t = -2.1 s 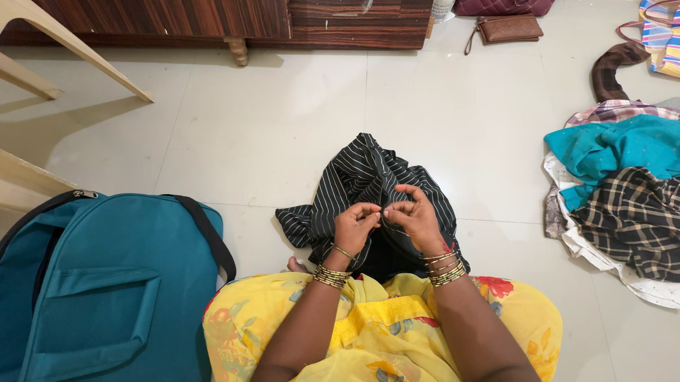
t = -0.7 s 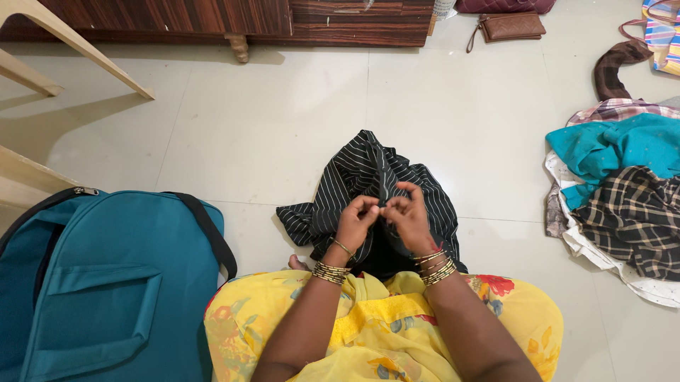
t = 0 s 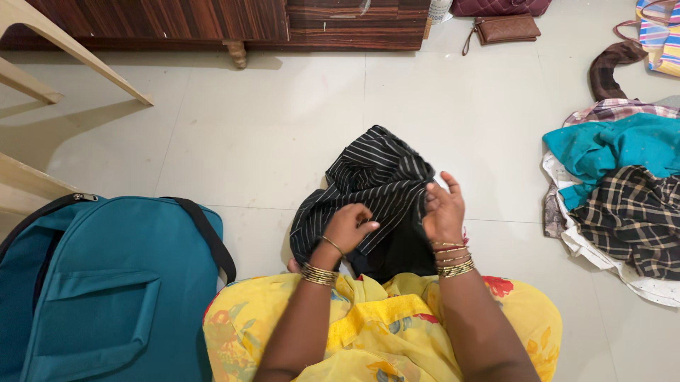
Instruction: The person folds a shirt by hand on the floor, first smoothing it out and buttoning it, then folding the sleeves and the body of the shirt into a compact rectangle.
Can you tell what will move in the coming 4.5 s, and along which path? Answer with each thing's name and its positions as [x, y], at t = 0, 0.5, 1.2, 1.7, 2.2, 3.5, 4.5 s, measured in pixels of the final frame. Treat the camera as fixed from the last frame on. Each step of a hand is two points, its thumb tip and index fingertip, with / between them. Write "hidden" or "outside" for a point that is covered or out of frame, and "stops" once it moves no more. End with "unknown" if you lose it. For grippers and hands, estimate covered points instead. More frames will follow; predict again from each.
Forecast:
left hand: [376, 228]/[367, 217] [396, 230]/[391, 218] [377, 220]/[376, 218] [378, 215]/[370, 210] [380, 214]/[380, 206] [379, 215]/[381, 207] [375, 211]/[372, 202]
right hand: [432, 186]/[445, 173] [407, 196]/[410, 180] [395, 229]/[394, 195] [406, 210]/[410, 182] [395, 210]/[409, 186] [396, 210]/[404, 186] [375, 221]/[389, 191]

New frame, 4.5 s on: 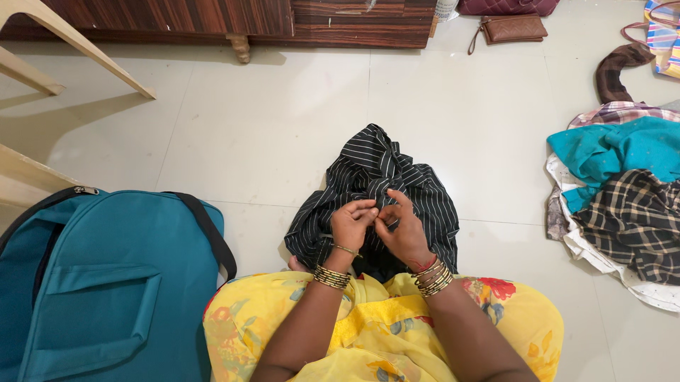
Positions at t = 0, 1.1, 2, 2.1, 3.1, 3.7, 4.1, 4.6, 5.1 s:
left hand: [377, 210]/[374, 201] [375, 211]/[361, 193] [389, 225]/[389, 216] [391, 230]/[389, 211] [386, 233]/[383, 216] [389, 227]/[386, 216] [358, 197]/[356, 189] [387, 220]/[391, 213] [386, 219]/[386, 199]
right hand: [377, 220]/[391, 191] [388, 213]/[399, 187] [402, 207]/[407, 185] [397, 211]/[399, 188] [388, 235]/[386, 213] [395, 225]/[391, 210] [418, 207]/[424, 203] [413, 212]/[409, 212] [403, 218]/[401, 213]

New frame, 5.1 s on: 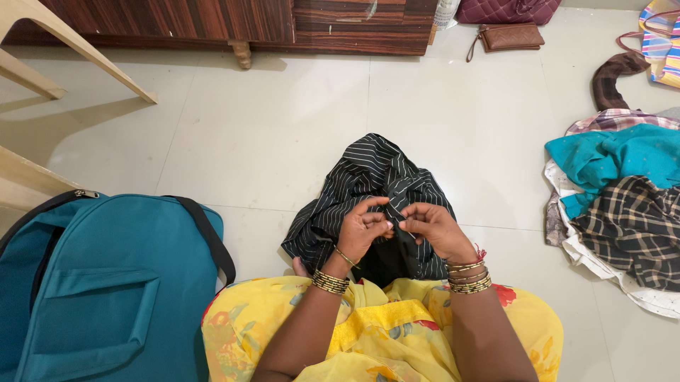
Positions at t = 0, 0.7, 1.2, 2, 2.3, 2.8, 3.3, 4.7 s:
left hand: [387, 224]/[387, 204] [387, 223]/[388, 213] [387, 221]/[386, 209] [383, 220]/[374, 201] [384, 220]/[374, 201] [382, 219]/[372, 200] [379, 218]/[368, 200] [380, 215]/[382, 222]
right hand: [404, 222]/[402, 218] [398, 223]/[395, 219] [404, 212]/[411, 209] [395, 222]/[394, 217] [394, 222]/[394, 219] [392, 222]/[390, 218] [399, 214]/[392, 217] [382, 224]/[386, 219]

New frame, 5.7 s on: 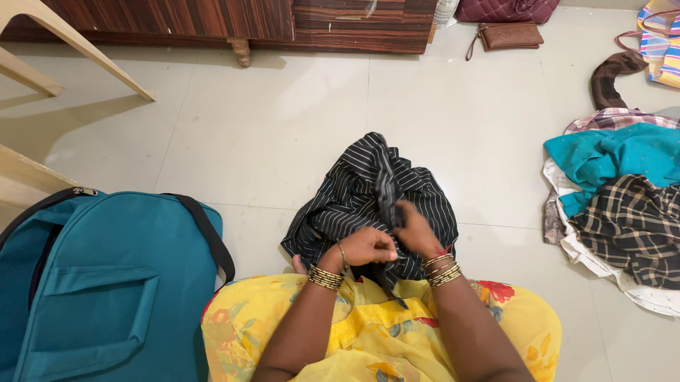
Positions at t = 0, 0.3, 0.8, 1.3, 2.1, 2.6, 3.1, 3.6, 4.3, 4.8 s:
black shirt with white stripes: [373, 207] [380, 217] [373, 219] [371, 223] [376, 224] [380, 229] [376, 229] [383, 245] [377, 234] [375, 229]
left hand: [394, 254]/[393, 254] [371, 231]/[365, 210] [372, 271]/[370, 254] [365, 262]/[371, 252] [358, 199]/[345, 196] [363, 216]/[358, 207] [352, 192]/[348, 198] [347, 199]/[341, 203] [362, 228]/[351, 217] [366, 254]/[354, 231]
right hand: [394, 226]/[399, 200] [380, 267]/[368, 255] [383, 251]/[378, 227] [385, 181]/[381, 162] [385, 247]/[383, 243] [381, 275]/[379, 274] [387, 219]/[404, 194] [429, 194]/[432, 177] [384, 223]/[390, 210] [385, 259]/[379, 229]

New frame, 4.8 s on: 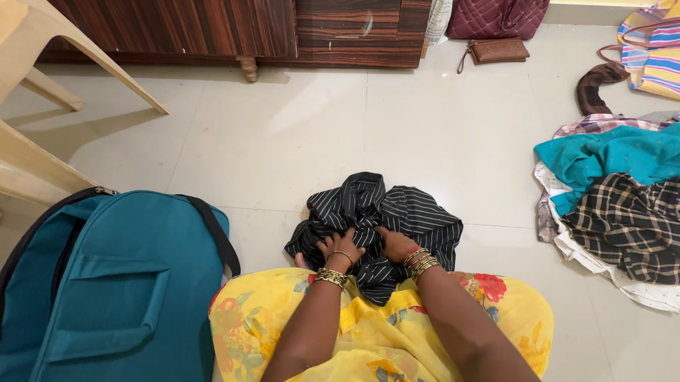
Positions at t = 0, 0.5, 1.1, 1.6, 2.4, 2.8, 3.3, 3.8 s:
left hand: [364, 250]/[352, 230] [350, 218]/[347, 215] [360, 211]/[359, 209] [357, 204]/[359, 207] [352, 201]/[350, 205] [351, 202]/[348, 203] [354, 204]/[353, 201] [355, 205]/[355, 203]
right hand: [382, 255]/[375, 228] [357, 208]/[361, 206] [368, 208]/[366, 207] [369, 206]/[368, 205] [369, 199]/[372, 207] [378, 200]/[381, 205] [365, 203]/[366, 201] [363, 204]/[365, 205]

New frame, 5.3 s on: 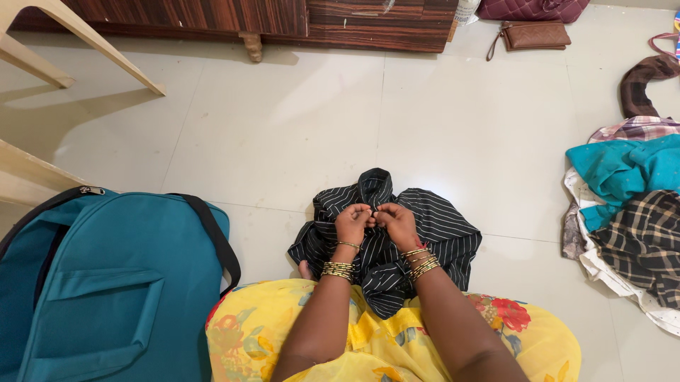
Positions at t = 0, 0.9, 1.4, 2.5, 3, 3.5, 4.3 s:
black shirt with white stripes: [381, 241] [380, 241] [378, 242] [381, 239] [384, 236] [421, 208] [448, 112]
left hand: [368, 210]/[369, 208] [375, 211]/[369, 213] [368, 209]/[361, 203] [333, 199]/[323, 193] [316, 191]/[313, 192] [324, 169]/[304, 153] outside
right hand: [377, 214]/[375, 212] [375, 217]/[376, 217] [371, 217]/[374, 216] [406, 216]/[418, 199] [429, 209]/[435, 205] [555, 122]/[569, 123] outside

